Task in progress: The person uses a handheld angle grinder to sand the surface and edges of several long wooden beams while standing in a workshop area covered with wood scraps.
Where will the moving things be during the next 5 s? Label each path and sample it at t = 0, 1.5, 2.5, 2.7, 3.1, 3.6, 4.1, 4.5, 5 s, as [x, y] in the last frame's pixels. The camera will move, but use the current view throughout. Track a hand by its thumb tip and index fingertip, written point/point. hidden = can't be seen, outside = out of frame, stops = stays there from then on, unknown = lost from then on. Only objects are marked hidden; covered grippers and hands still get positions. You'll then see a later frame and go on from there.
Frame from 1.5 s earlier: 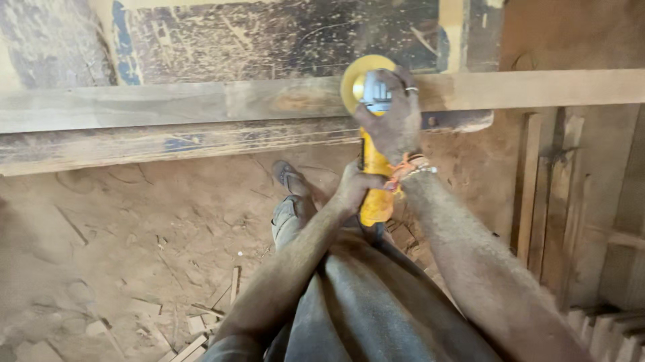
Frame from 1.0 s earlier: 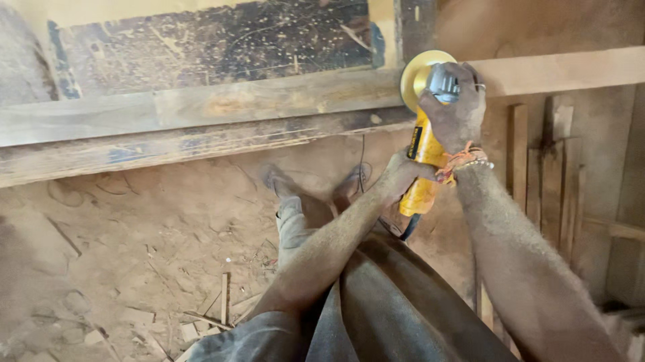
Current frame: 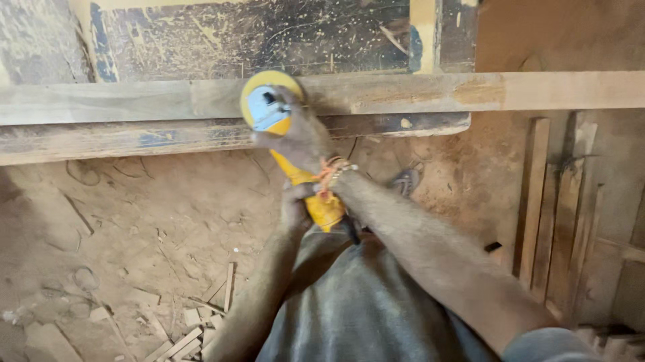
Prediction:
yellow angle grinder: [291, 153] [560, 135] [437, 139] [463, 138] [510, 143] [571, 153] [629, 161] [525, 172] [587, 164]
left hand: [315, 188]/[316, 169] [576, 185]/[572, 168] [457, 177]/[458, 156] [483, 179]/[486, 155] [528, 187]/[524, 160] [585, 203]/[584, 186] [632, 213]/[630, 194] [541, 222]/[539, 201] [587, 217]/[586, 197]
right hand: [256, 141]/[285, 86] [549, 109]/[587, 71] [408, 120]/[432, 72] [438, 121]/[470, 70] [488, 124]/[523, 75] [559, 130]/[597, 89] [636, 126]/outside [512, 151]/[556, 116] [590, 135]/[627, 106]

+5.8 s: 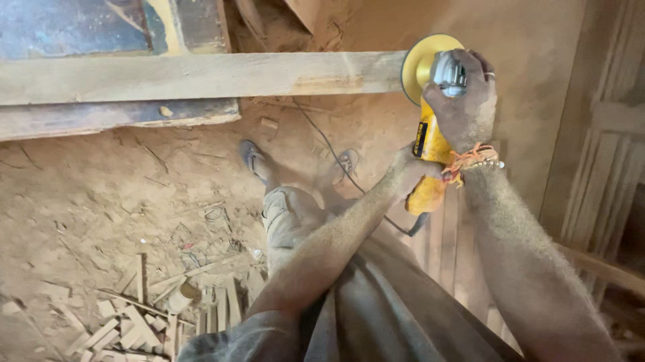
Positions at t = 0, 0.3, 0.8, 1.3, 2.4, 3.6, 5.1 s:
yellow angle grinder: [431, 126] [385, 128] [257, 129] [349, 124] [295, 89] [72, 233] [92, 203]
long wooden beam: [35, 81] [35, 81] [35, 81] [35, 81] [35, 81] [137, 83] [62, 143]
left hand: [440, 175]/[448, 155] [404, 177]/[406, 161] [291, 171]/[294, 151] [370, 171]/[374, 158] [324, 134]/[328, 119] [121, 247]/[115, 223] [133, 253]/[133, 212]
right hand: [430, 86]/[455, 54] [371, 95]/[389, 56] [221, 106]/[217, 59] [325, 92]/[337, 50] [262, 52]/[265, 6] [231, 109]/[205, 51] [35, 198]/[81, 131]

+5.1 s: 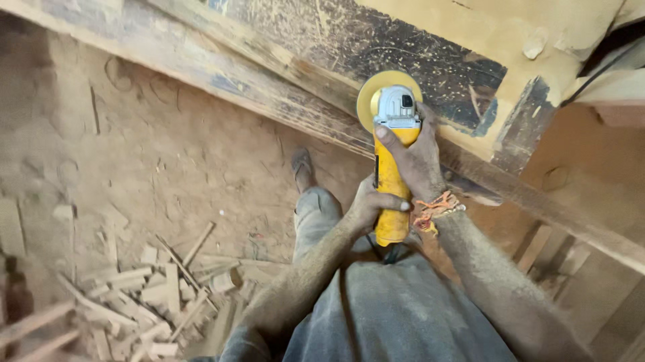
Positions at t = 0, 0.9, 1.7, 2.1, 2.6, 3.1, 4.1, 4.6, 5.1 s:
yellow angle grinder: [392, 156] [312, 155] [408, 190] [452, 204] [514, 231] [515, 211] [361, 159] [369, 167] [402, 186]
left hand: [401, 205]/[403, 176] [327, 191]/[338, 176] [413, 234]/[421, 215] [460, 248]/[464, 233] [519, 278]/[518, 265] [510, 256]/[513, 245] [372, 200]/[377, 184] [377, 208]/[385, 190] [410, 229]/[417, 209]
right hand: [378, 135]/[415, 104] [286, 123]/[327, 89] [397, 162]/[436, 135] [450, 175]/[486, 153] [524, 205]/[551, 189] [521, 181]/[558, 160] [342, 126]/[365, 92] [352, 138]/[386, 108] [390, 159]/[426, 129]

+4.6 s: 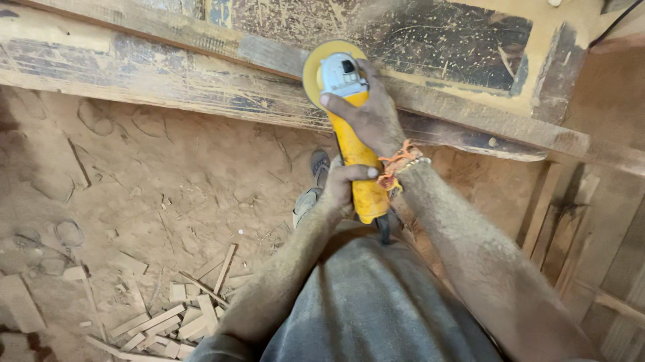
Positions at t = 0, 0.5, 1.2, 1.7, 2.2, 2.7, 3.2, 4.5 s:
yellow angle grinder: [354, 131] [394, 144] [434, 152] [457, 165] [505, 179] [589, 190] [576, 168] [340, 131]
left hand: [371, 172]/[377, 152] [412, 187]/[416, 165] [446, 197]/[451, 180] [467, 211]/[472, 196] [513, 229]/[519, 218] [600, 240]/[598, 226] [578, 216]/[578, 204] [358, 175]/[362, 154]
right hand: [326, 103]/[359, 63] [372, 116]/[407, 76] [415, 124]/[452, 88] [444, 135]/[480, 103] [497, 150]/[530, 120] [596, 157]/[623, 134] [579, 130]/[614, 99] [308, 103]/[322, 56]

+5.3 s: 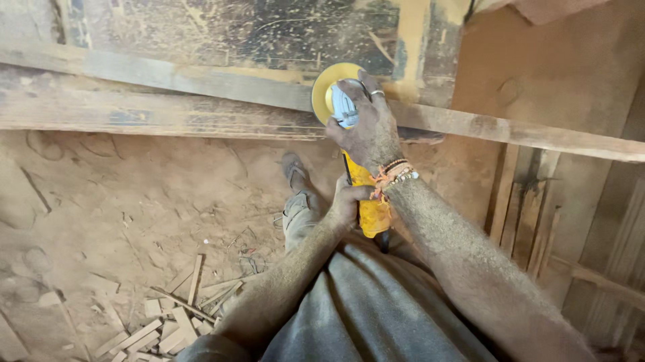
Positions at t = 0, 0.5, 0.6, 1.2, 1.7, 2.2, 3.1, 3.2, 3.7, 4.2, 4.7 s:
yellow angle grinder: [356, 151] [393, 160] [396, 162] [437, 168] [316, 154] [291, 146] [358, 168] [355, 166] [347, 169] stops
left hand: [373, 193]/[378, 180] [401, 202]/[407, 192] [405, 203]/[409, 192] [445, 209]/[446, 200] [332, 195]/[336, 175] [304, 186]/[313, 165] [365, 209]/[373, 199] [362, 208]/[370, 198] [351, 213]/[361, 203] stops
right hand: [331, 122]/[342, 82] [373, 130]/[387, 93] [377, 131]/[392, 95] [418, 134]/[437, 102] [278, 132]/[294, 87] [252, 121]/[261, 76] [338, 137]/[352, 101] [336, 135]/[349, 100] [324, 138]/[340, 102] [325, 133]/[341, 97] [330, 134]/[348, 97]

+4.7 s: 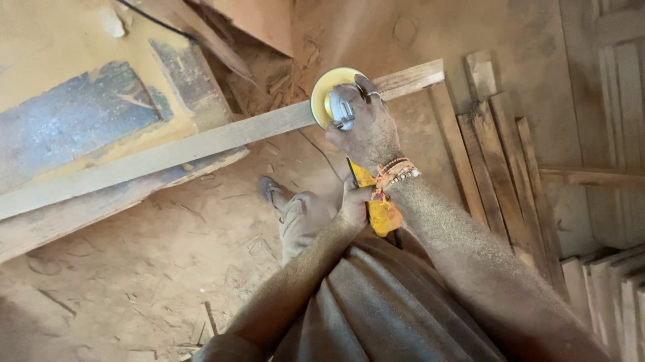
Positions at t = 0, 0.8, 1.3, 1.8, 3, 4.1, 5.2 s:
yellow angle grinder: [361, 152] [355, 147] [385, 142] [392, 139] [416, 84] [220, 106] [208, 103]
left hand: [376, 195]/[381, 178] [362, 191]/[369, 183] [390, 183]/[395, 175] [404, 179]/[408, 168] [443, 119]/[443, 104] [270, 126]/[268, 111] [257, 120]/[257, 106]
right hand: [333, 129]/[339, 86] [330, 120]/[342, 79] [365, 110]/[379, 71] [366, 111]/[374, 70] [386, 56]/[390, 13] [163, 95]/[142, 54] [153, 91]/[129, 49]

